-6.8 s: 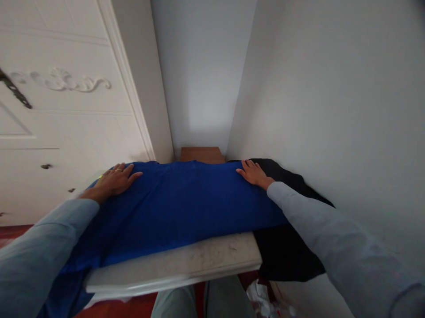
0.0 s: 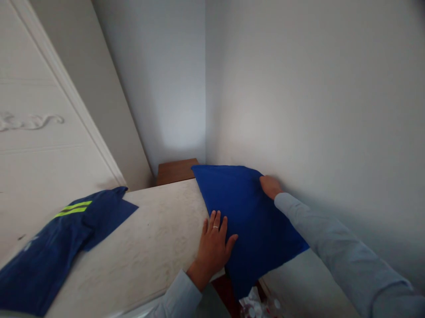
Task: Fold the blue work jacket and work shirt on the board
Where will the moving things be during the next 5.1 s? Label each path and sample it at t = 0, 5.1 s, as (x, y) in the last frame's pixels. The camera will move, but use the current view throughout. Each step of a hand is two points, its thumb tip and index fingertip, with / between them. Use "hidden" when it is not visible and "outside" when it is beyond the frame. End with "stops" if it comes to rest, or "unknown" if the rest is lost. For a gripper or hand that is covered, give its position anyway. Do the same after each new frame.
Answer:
plain royal blue work jacket: (247, 221) (258, 230)
navy work shirt with yellow reflective stripe: (60, 243) (168, 266)
left hand: (234, 235)/(226, 217) (29, 224)/(26, 230)
right hand: (265, 181)/(262, 183) (229, 202)/(230, 200)

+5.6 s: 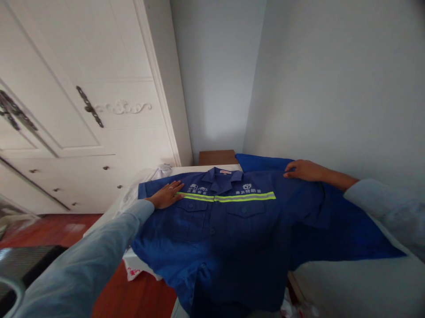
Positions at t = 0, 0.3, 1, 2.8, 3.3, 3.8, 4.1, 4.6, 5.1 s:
navy work shirt with yellow reflective stripe: (218, 228) (217, 229) (216, 215) (214, 218) stops
left hand: (183, 195)/(184, 185) (185, 187)/(184, 182) (200, 186)/(196, 178) (196, 185)/(193, 177) (197, 185)/(193, 177) (198, 185)/(194, 177) (198, 186)/(194, 177) (191, 184)/(184, 178) (178, 184)/(174, 177)
right hand: (284, 176)/(284, 177) (274, 179)/(277, 179) (234, 159)/(232, 161) unknown

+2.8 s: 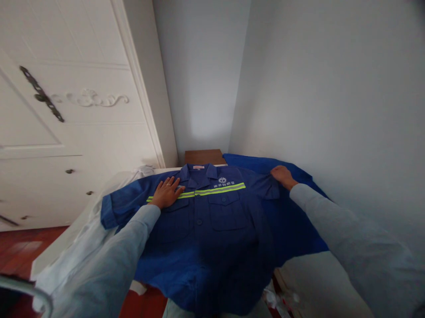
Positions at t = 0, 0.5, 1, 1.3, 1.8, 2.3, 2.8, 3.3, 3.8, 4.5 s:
left hand: (183, 188)/(179, 179) (184, 188)/(179, 179) (185, 188)/(180, 180) (184, 189)/(180, 180) (177, 188)/(169, 181) (162, 188)/(158, 181) (122, 202)/(114, 198) (122, 169)/(121, 172) (143, 206)/(144, 198) (121, 222)/(130, 214)

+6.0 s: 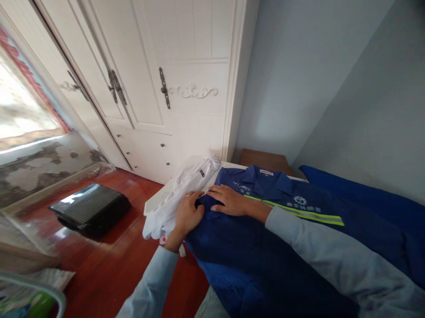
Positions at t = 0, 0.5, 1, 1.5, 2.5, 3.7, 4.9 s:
left hand: (200, 205)/(206, 194) (195, 199)/(202, 194) (210, 200)/(214, 197) (213, 206)/(216, 201) (213, 203)/(211, 199) (340, 231)/(329, 211) (340, 236)/(333, 218)
right hand: (212, 207)/(205, 194) (221, 223)/(216, 202) (227, 186)/(214, 182) (217, 182)/(216, 186) (225, 196)/(221, 187) (391, 228)/(400, 237) (351, 207)/(344, 196)

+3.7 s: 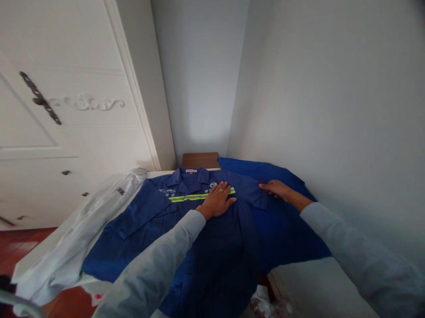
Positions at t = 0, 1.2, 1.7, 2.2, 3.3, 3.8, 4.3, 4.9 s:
left hand: (235, 199)/(231, 188) (237, 202)/(235, 191) (229, 191)/(234, 184) unknown
right hand: (259, 185)/(264, 188) (229, 181)/(228, 175) (235, 206)/(231, 188) (247, 211)/(241, 200) (244, 195)/(239, 192) (245, 200)/(242, 196) (246, 194)/(239, 188) (223, 192)/(223, 183)

